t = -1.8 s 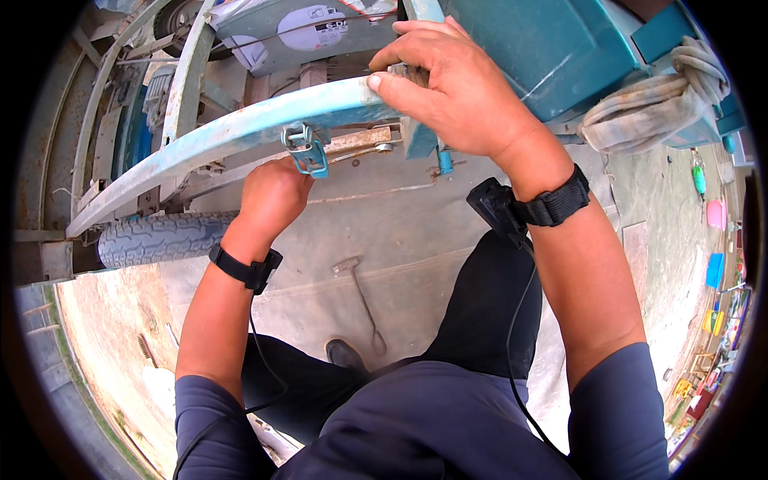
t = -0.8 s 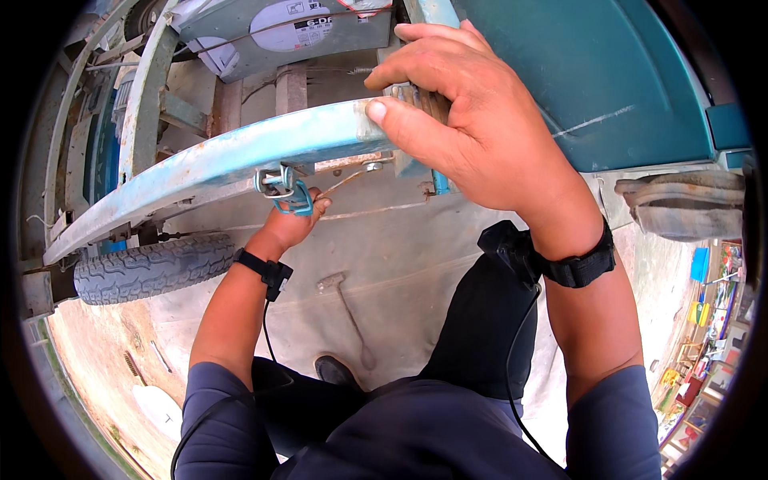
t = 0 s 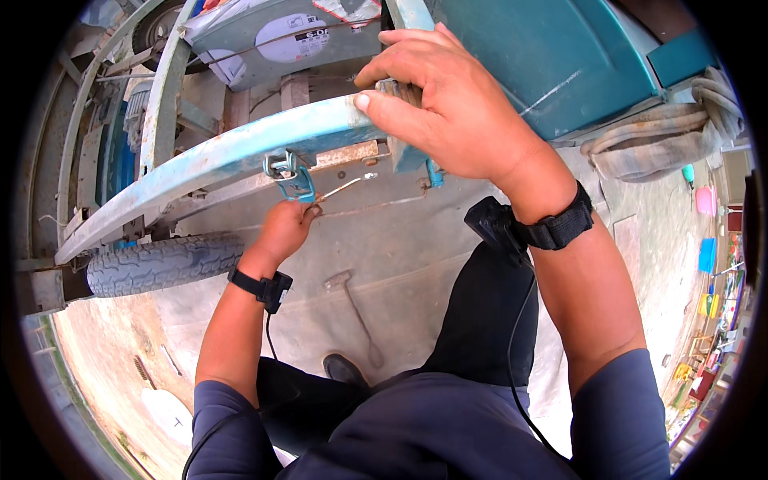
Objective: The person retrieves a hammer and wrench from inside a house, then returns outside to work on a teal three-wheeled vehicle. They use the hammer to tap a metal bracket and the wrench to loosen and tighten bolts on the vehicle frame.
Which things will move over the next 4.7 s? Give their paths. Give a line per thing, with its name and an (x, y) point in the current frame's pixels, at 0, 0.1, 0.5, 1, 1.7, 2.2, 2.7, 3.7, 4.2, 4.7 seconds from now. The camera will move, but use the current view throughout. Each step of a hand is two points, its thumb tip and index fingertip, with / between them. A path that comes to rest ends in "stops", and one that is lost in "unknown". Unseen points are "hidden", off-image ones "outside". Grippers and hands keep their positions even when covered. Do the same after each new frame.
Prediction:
left hand: (310, 213)/(316, 202) (307, 214)/(312, 201) (304, 210)/(295, 209) (299, 200)/(297, 189) (300, 195)/(291, 192) (316, 202)/(305, 202) (332, 199)/(326, 205) (314, 219)/(311, 209) (308, 207)/(300, 202) (305, 196)/(297, 191)

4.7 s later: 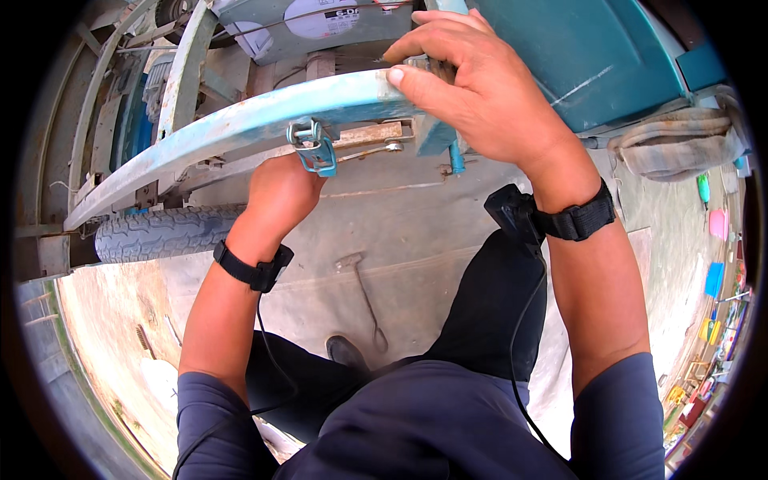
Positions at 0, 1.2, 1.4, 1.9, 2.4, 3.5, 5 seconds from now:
metal ring wrench: (353, 156) (358, 155) (360, 162) (365, 164) (371, 188) (339, 283) (298, 294)
left hand: (325, 173)/(317, 168) (327, 174)/(314, 175) (338, 180)/(325, 183) (351, 181)/(343, 185) (344, 191)/(351, 188) (301, 293)/(310, 276) (296, 284)/(289, 285)
right hand: (403, 76)/(403, 55) (408, 78)/(408, 55) (405, 86)/(407, 60) (405, 80)/(410, 60) (406, 80)/(408, 59) (340, 228)/(305, 193) (291, 335)/(268, 311)

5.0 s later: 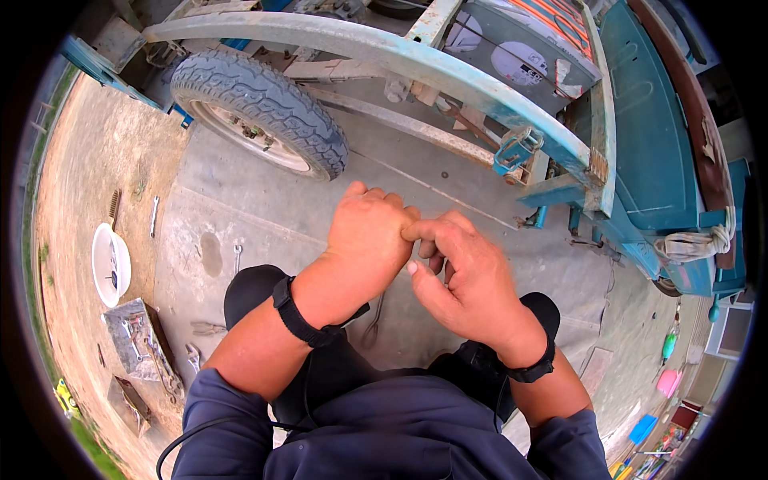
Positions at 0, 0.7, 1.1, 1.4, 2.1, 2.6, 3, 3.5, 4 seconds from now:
metal ring wrench: (424, 244) (425, 242) (412, 243) (409, 241) (377, 283) hidden hidden hidden hidden
left hand: (402, 237)/(398, 234) (401, 229)/(393, 224) (396, 238)/(389, 230) (403, 240)/(397, 234) (394, 269)/(386, 263) (395, 365)/(395, 354) (420, 449)/(411, 437) outside unknown
right hand: (412, 274)/(410, 240) (414, 273)/(412, 234) (407, 265)/(408, 228) (406, 262)/(404, 233) (387, 278)/(389, 254) (392, 362)/(394, 343) outside/(448, 475) unknown

